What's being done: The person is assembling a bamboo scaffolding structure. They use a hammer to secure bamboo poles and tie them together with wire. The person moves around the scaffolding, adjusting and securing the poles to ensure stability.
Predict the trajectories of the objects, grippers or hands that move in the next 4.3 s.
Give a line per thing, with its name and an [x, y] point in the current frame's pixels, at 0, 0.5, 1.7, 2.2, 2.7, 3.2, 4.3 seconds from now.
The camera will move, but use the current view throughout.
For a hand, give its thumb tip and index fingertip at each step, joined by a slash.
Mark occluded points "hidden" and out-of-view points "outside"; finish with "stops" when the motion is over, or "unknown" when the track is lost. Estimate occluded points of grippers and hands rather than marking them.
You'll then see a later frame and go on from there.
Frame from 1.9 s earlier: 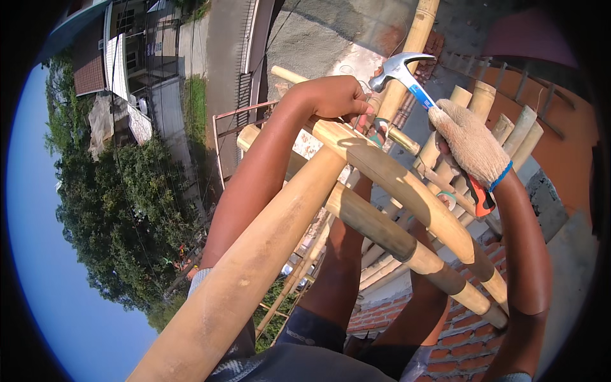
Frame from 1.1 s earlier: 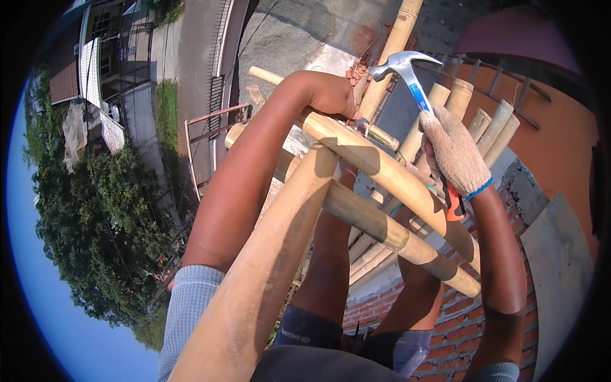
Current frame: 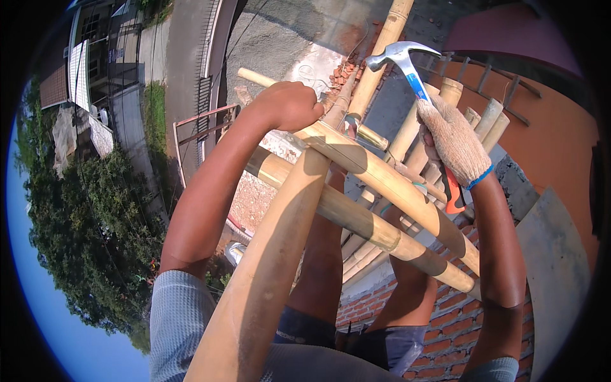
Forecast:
claw hammer with blue and orange handle: [425, 103] [399, 124] [445, 91] [405, 110] [398, 140] [449, 138] [450, 212]
left hand: [317, 107]/[298, 114] [317, 110]/[297, 117] [319, 102]/[299, 115] [316, 100]/[296, 111] [317, 100]/[295, 110] [314, 99]/[297, 106] [112, 245]/[168, 262]
right hand: [421, 105]/[424, 126] [398, 125]/[413, 143] [417, 99]/[423, 121] [402, 113]/[407, 134] [401, 139]/[412, 157] [439, 137]/[442, 143] [449, 218]/[456, 220]

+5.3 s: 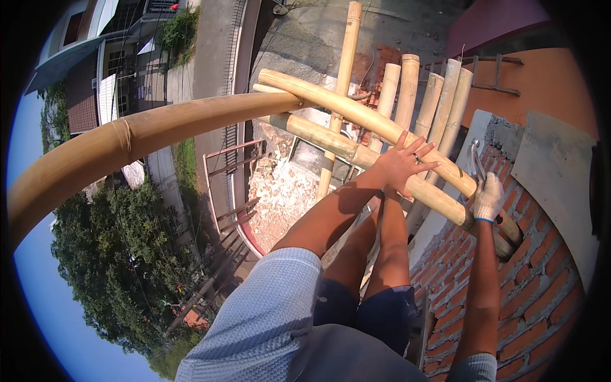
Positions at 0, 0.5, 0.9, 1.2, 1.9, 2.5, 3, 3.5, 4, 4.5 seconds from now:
claw hammer with blue and orange handle: [482, 176] [481, 177] [482, 178] [482, 178] [481, 177] [474, 196] [463, 202] [442, 233] [379, 328] [383, 333]
left hand: [410, 199]/[441, 164] [416, 170]/[431, 149] [406, 160]/[414, 137] [406, 159]/[414, 136] [404, 157]/[413, 135] [404, 151]/[414, 130] [402, 145]/[411, 125] [399, 124]/[401, 102] [411, 273]/[416, 265] outside
right hand: [482, 179]/[487, 177] [479, 181]/[487, 177] [479, 181]/[487, 178] [479, 179]/[488, 176] [478, 179]/[486, 176] [470, 198]/[474, 203] [462, 202]/[465, 207] [433, 232]/[440, 228] [378, 326]/[380, 326] [382, 332]/[381, 331]

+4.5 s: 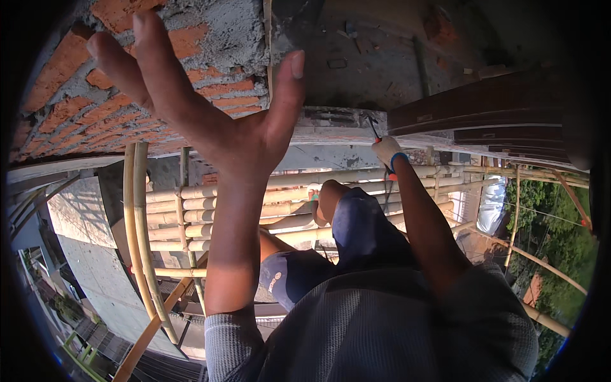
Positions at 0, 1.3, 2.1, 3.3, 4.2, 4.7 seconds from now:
claw hammer with blue and orange handle: [380, 143] [325, 105] hidden hidden hidden hidden
bundle of tie wire: hidden hidden [394, 164] [376, 188] [435, 121] [490, 170]
left hand: [274, 47]/[157, 13] outside [236, 31]/outside [350, 232]/[351, 223] [443, 126]/[437, 128] [480, 192]/[475, 179]
right hand: [375, 148]/[378, 149] [322, 110]/[322, 111] [364, 172]/[366, 169] [372, 198]/[376, 200] [488, 164]/[481, 153] [518, 186]/[509, 180]

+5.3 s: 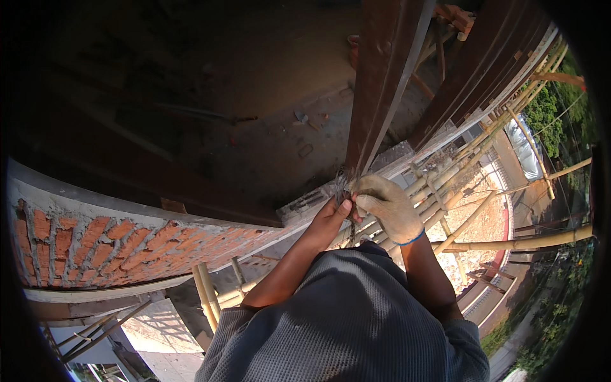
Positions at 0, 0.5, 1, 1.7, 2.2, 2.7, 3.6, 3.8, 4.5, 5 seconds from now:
bundle of tie wire: [345, 193] [343, 185] [347, 185] [327, 192] [332, 196] [324, 196] [349, 208] [340, 197] [307, 208] [292, 213]
single length of tie wire: hidden hidden hidden hidden hidden hidden [383, 200] [396, 183] hidden hidden
left hand: [345, 199]/[358, 199] [342, 192]/[355, 192] [359, 189]/[370, 189] [362, 192]/[366, 194] [363, 201]/[364, 195] [343, 192]/[348, 196] [359, 215]/[351, 207] [352, 215]/[347, 207] [286, 197]/[281, 193] [309, 237]/[305, 235]
right hand: [359, 199]/[353, 194] [359, 193]/[353, 187] [381, 191]/[369, 180] [377, 193]/[372, 185] [370, 187]/[366, 190] [357, 197]/[355, 200] [393, 183]/[390, 192] [436, 163]/[431, 174] [453, 244]/[455, 249] [430, 246]/[430, 249]

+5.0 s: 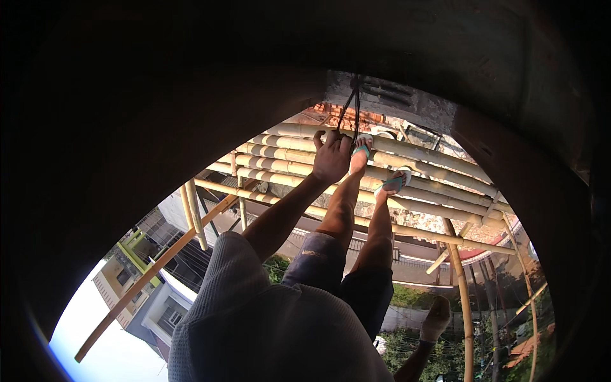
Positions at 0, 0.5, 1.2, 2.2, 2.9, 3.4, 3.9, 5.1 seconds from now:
bundle of tie wire: [349, 111] [276, 176] [298, 163] stops
single length of tie wire: hidden hidden hidden [455, 306] [479, 313] [489, 343] [501, 359] [489, 367]
left hand: [349, 149]/[345, 144] [284, 198]/[281, 197] [401, 259]/[412, 235] [392, 276]/[377, 271] [501, 253]/[485, 256] [455, 290]/[447, 281] [505, 283]/[492, 282] [499, 371]/[500, 358]
right hand: [439, 302]/[436, 301] [456, 272]/[456, 273] [402, 268]/[403, 262] [460, 338]/[461, 327] [437, 350]/[441, 338] outside/[476, 373] outside/[485, 380] [462, 375]/[468, 370]

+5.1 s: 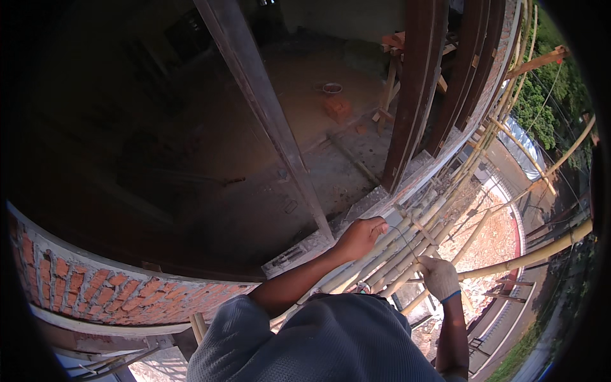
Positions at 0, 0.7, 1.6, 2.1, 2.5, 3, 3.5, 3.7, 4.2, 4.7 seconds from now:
single length of tie wire: [403, 239] [311, 268] [324, 260] [313, 268] [350, 252] [363, 265] [352, 256] [383, 252] [368, 270] [372, 257]
left hand: [385, 228]/[382, 230] [281, 246]/[286, 255] [289, 295]/[289, 305] [260, 273]/[266, 285] [282, 242]/[284, 259] [333, 215]/[325, 223] [311, 218]/[304, 228] [318, 259]/[313, 262] [359, 257]/[356, 266] [348, 257]/[349, 263]
right hand: [424, 265]/[424, 261] [382, 285]/[378, 286] [364, 232]/[367, 230] [379, 271]/[382, 268] [397, 267]/[396, 264] [392, 315]/[390, 315] [389, 297]/[389, 295] [405, 266]/[402, 268] [388, 275]/[387, 273] [384, 276]/[386, 274]

